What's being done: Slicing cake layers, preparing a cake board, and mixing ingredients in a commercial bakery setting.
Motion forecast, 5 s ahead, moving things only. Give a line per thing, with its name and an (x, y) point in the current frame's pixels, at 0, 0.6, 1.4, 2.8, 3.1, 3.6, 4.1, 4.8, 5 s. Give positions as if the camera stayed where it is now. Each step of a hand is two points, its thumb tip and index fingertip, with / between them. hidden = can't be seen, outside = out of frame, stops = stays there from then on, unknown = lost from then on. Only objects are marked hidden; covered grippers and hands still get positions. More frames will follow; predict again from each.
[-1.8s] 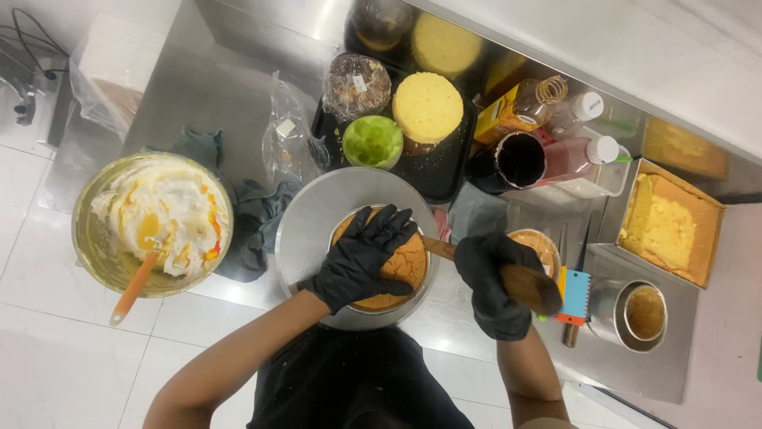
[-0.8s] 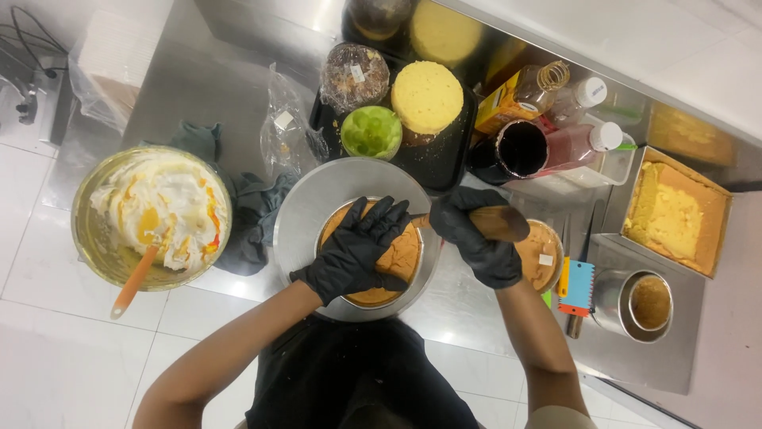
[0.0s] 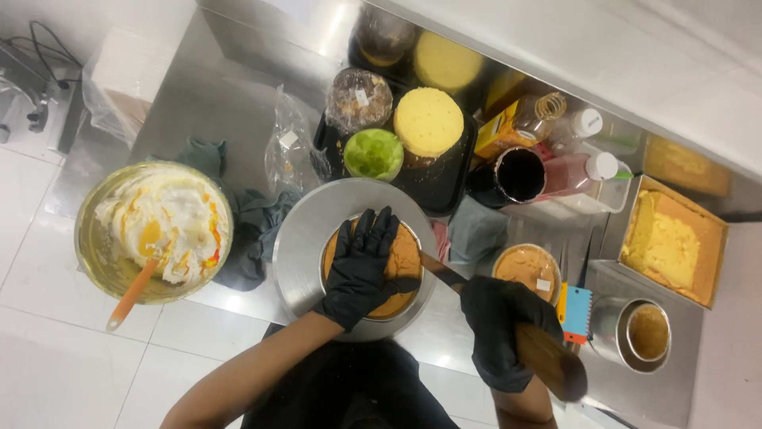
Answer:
long wooden-handled knife: (494, 310) (479, 284) (480, 256) (477, 293) (476, 307) (533, 318) (507, 282) (487, 297) (461, 257)
round metal cake pan: (371, 267) (373, 265) (373, 259) (373, 266) (379, 274) (365, 255) (358, 254) (362, 259) (365, 253)
round golden sponge cake: (371, 267) (373, 265) (373, 259) (373, 266) (379, 274) (365, 255) (358, 254) (362, 259) (365, 253)
left hand: (414, 279)/(392, 212) (400, 293)/(402, 226) (402, 289)/(394, 225) (400, 293)/(412, 247) (411, 297)/(413, 250) (401, 266)/(388, 215) (399, 269)/(386, 218) (400, 269)/(397, 221) (400, 261)/(396, 216)
right hand: (488, 252)/(483, 260) (474, 241)/(468, 269) (475, 256)/(483, 235) (478, 269)/(465, 260) (491, 293)/(475, 271) (517, 281)/(523, 270) (530, 281)/(525, 285) (455, 257)/(437, 244) (463, 254)/(458, 243)

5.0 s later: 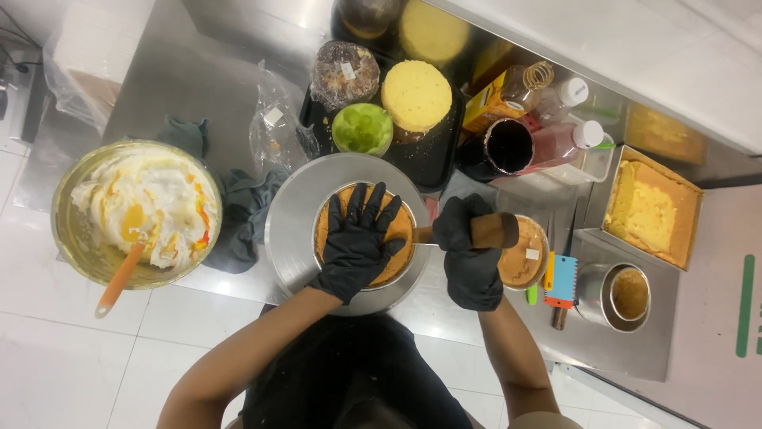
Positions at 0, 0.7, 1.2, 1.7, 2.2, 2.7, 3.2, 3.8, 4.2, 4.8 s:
long wooden-handled knife: (462, 234) (479, 263) (430, 224) (410, 201) (404, 212) (467, 228) (473, 226) (435, 271) (440, 242) (541, 200)
round metal cake pan: (364, 236) (362, 229) (375, 228) (378, 226) (382, 245) (385, 247) (385, 240) (386, 244) (391, 229) (442, 129)
thin round pan base with crust: hidden hidden (381, 225) (378, 223) (380, 246) (383, 250) hidden hidden hidden (355, 211)
left hand: (399, 242)/(395, 198) (389, 272)/(394, 249) (359, 215)/(342, 197) (364, 226)/(339, 187) (386, 262)/(405, 236) (402, 271)/(403, 233) (408, 249)/(400, 249) (410, 267)/(415, 257) (422, 230)/(421, 225) (414, 167)/(421, 154)
right hand: (464, 230)/(459, 219) (463, 265)/(461, 256) (407, 237)/(418, 218) (390, 226)/(409, 196) (405, 230)/(409, 198) (406, 230)/(404, 186) (409, 230)/(394, 193) (413, 275)/(444, 228) (434, 255)/(453, 197) (525, 153)/(515, 151)

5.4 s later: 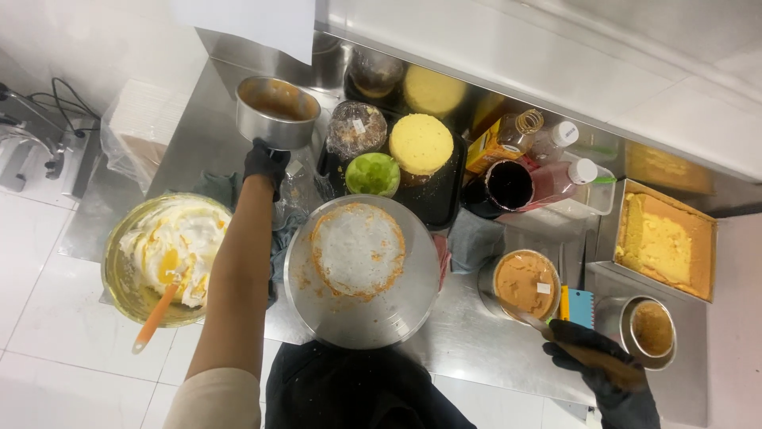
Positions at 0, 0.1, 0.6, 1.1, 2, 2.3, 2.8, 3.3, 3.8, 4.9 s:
long wooden-handled knife: (562, 341) (543, 331) (438, 310) (425, 302) (405, 317) (421, 336) (392, 330) (410, 324) (396, 330) (375, 337)
round golden sponge cake: (357, 253) (357, 253) (363, 253) (377, 271) (372, 269) (385, 278) stops
thin round pan base with crust: (357, 249) (357, 249) (361, 247) (369, 265) (369, 266) (382, 274) (381, 276) (379, 277) (382, 279) (392, 285)
left hand: (280, 146)/(275, 145) (288, 159)/(279, 153) (347, 223)/(347, 205) (358, 273)/(348, 216) (368, 320)/(357, 236) (381, 309)/(359, 234) (351, 251)/(352, 234) (349, 251)/(342, 225) (345, 263)/(340, 241) (354, 295)/(331, 271)
right hand: (584, 351)/(567, 324) (585, 359)/(559, 330) (454, 347)/(458, 313) (435, 355)/(436, 318) (412, 377)/(420, 336) (433, 376)/(434, 344) (392, 356)/(383, 348) (423, 336)/(410, 341) (406, 357)/(394, 354) (386, 358)/(383, 345)

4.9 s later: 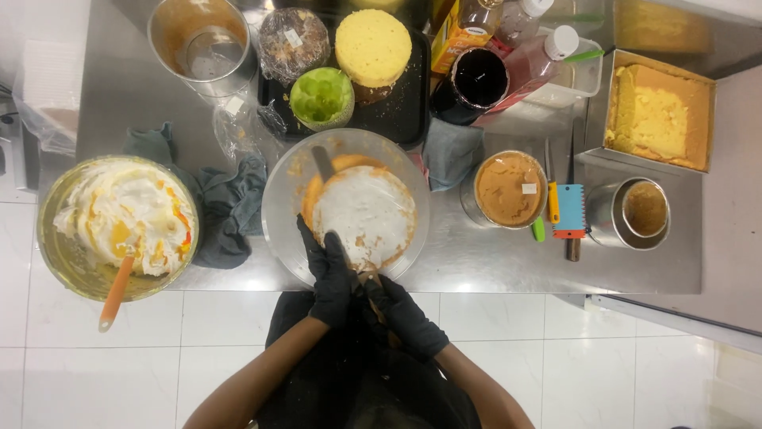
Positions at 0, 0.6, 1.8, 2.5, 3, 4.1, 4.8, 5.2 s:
long wooden-handled knife: (367, 272) (419, 254) (449, 252) (437, 305) (386, 247) (412, 255) (410, 269) (405, 291)
round golden sponge cake: (350, 198) (350, 198) (350, 198) (350, 204) (332, 137) (355, 207) stops
thin round pan base with crust: (363, 217) (374, 203) (205, 40) (207, 49) stops
left hand: (328, 235)/(300, 215) (356, 204)/(374, 189) (224, 69)/(200, 68) (340, 253)/(363, 200) (315, 154)/(317, 129) (375, 231)/(376, 182) (386, 220)/(378, 169) (392, 214)/(375, 164)
right hand: (380, 289)/(377, 278) (432, 276)/(418, 281) (461, 292)/(442, 290) (457, 336)/(438, 336) (408, 316)/(406, 280) (420, 293)/(401, 280) (423, 305)/(414, 291) (413, 325)/(409, 309)

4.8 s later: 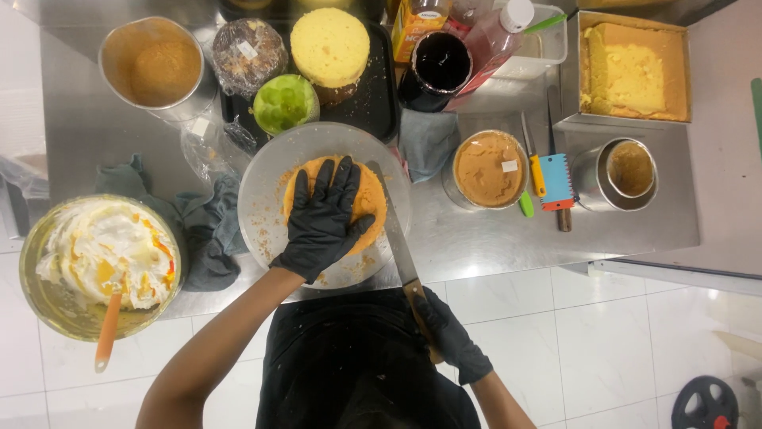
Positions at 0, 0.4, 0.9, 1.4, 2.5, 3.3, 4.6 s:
long wooden-handled knife: (404, 262) (403, 284) (397, 286) (397, 287) (397, 289) (387, 283) (355, 279)
left hand: (369, 218)/(353, 168) (375, 211)/(350, 164) (378, 202)/(341, 160) (327, 180)/(309, 141) (295, 188)/(285, 166) (296, 208)/(264, 192) (310, 234)/(275, 213)
right hand: (421, 296)/(411, 284) (415, 317)/(409, 301) (413, 326)/(407, 308) (424, 326)/(415, 306) (421, 325)/(414, 311) (413, 318)/(405, 302) (375, 308)/(371, 286)

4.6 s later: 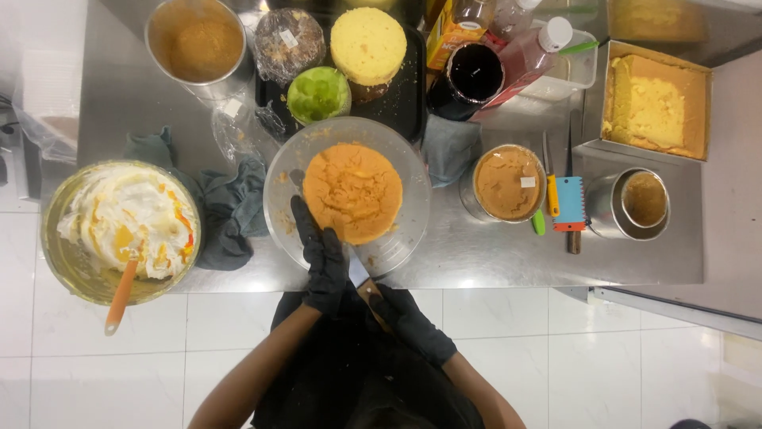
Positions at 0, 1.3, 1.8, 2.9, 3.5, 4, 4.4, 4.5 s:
long wooden-handled knife: (362, 279) (468, 263) (472, 247) (406, 247) (404, 260) (395, 271) (382, 262) (384, 272)
thin cake crust slice: (352, 192) (390, 176) (253, 69) (206, 49) stops
left hand: (327, 228)/(295, 204) (404, 203)/(393, 177) (249, 62)/(251, 57) (378, 234)/(387, 180) (385, 230)/(384, 171) (386, 214)/(376, 156) (383, 198)/(362, 146) (383, 198)/(361, 146)
right hand: (378, 310)/(377, 288) (489, 297)/(461, 299) (489, 282)/(461, 284) (416, 279)/(404, 272) (417, 294)/(411, 279) (408, 301)/(404, 284) (393, 287)/(389, 272) (396, 298)/(393, 282)

